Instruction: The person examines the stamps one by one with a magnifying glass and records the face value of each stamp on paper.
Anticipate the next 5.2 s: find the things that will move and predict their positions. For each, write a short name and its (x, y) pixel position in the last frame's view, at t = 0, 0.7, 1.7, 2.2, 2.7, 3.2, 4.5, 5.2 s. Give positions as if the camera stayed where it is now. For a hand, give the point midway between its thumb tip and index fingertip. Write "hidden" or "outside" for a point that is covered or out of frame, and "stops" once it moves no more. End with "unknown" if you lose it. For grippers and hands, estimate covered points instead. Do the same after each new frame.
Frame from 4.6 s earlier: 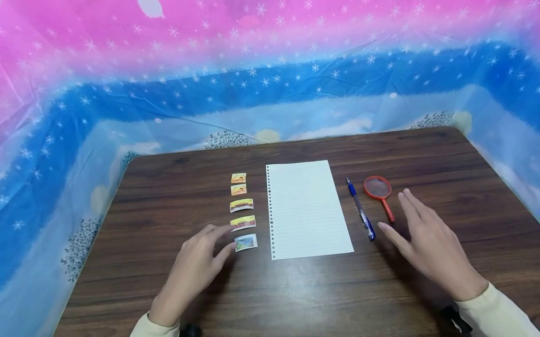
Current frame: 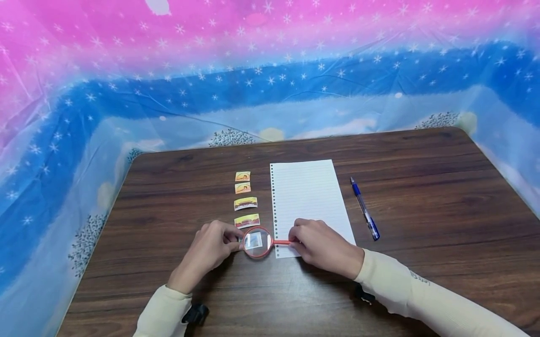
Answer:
red magnifying glass: (267, 242) (267, 242) (280, 226) (303, 207) (330, 193) (357, 186) (386, 186) (386, 186)
right hand: (285, 241) (284, 241) (295, 229) (315, 215) (339, 203) (363, 199) (388, 200) (387, 200)

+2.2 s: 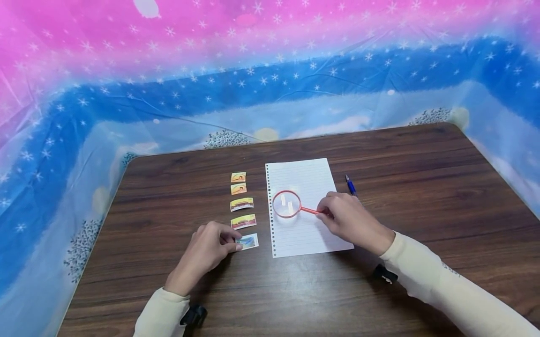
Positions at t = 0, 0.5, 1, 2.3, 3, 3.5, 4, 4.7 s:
red magnifying glass: (295, 207) (323, 191) (350, 184) (379, 183) (378, 183) (373, 182) stops
blue ballpoint pen: (352, 188) (352, 188) (352, 188) (352, 188) (352, 188) (352, 188) (352, 188) (358, 202)
left hand: (237, 239) (238, 239) (238, 239) (238, 240) (236, 235) (259, 219) (279, 225) unknown
right hand: (311, 214) (334, 202) (358, 197) (382, 197) (381, 197) (365, 192) (352, 200) (350, 209)

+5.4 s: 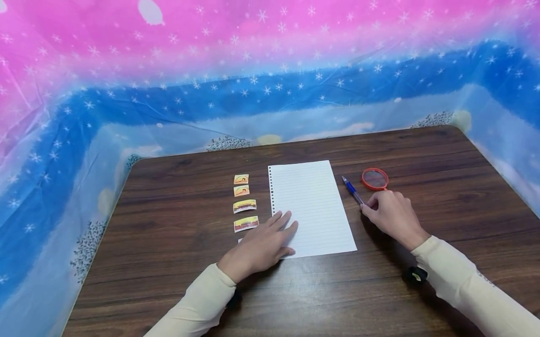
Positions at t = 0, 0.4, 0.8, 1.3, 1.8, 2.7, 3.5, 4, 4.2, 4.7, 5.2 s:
blue ballpoint pen: (360, 201) (361, 198) (361, 191) (360, 183) (362, 179) (361, 171) (347, 171) (332, 175) (327, 177) (314, 181) (312, 184)
right hand: (355, 207) (356, 203) (358, 195) (356, 187) (354, 180) (352, 171) (331, 173) (313, 178) (305, 179) (292, 185) (286, 190)

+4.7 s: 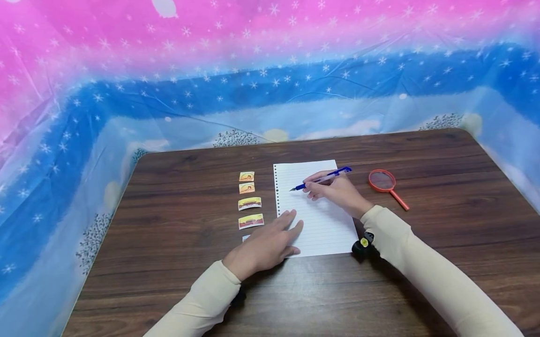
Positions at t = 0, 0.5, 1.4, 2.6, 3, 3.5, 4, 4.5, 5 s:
right hand: (298, 184) (292, 188) (290, 189) (289, 188) (290, 191) (290, 192) (290, 192) (293, 189) (292, 187)

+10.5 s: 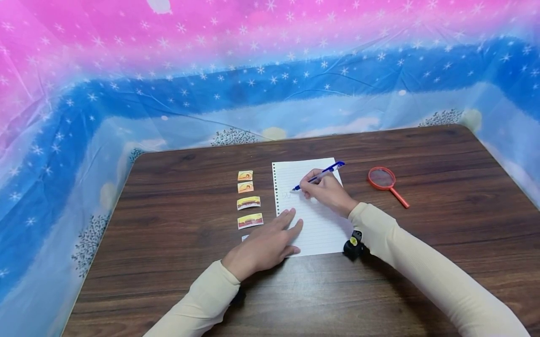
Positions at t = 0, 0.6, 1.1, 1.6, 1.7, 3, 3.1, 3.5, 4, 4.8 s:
blue ballpoint pen: (318, 177) (316, 178) (316, 179) (316, 178) (315, 177) (339, 179) (341, 179) (351, 178) (361, 179) (375, 181)
right hand: (295, 184) (293, 184) (293, 185) (293, 185) (293, 184) (317, 182) (320, 181) (331, 179) (343, 179) (362, 180)

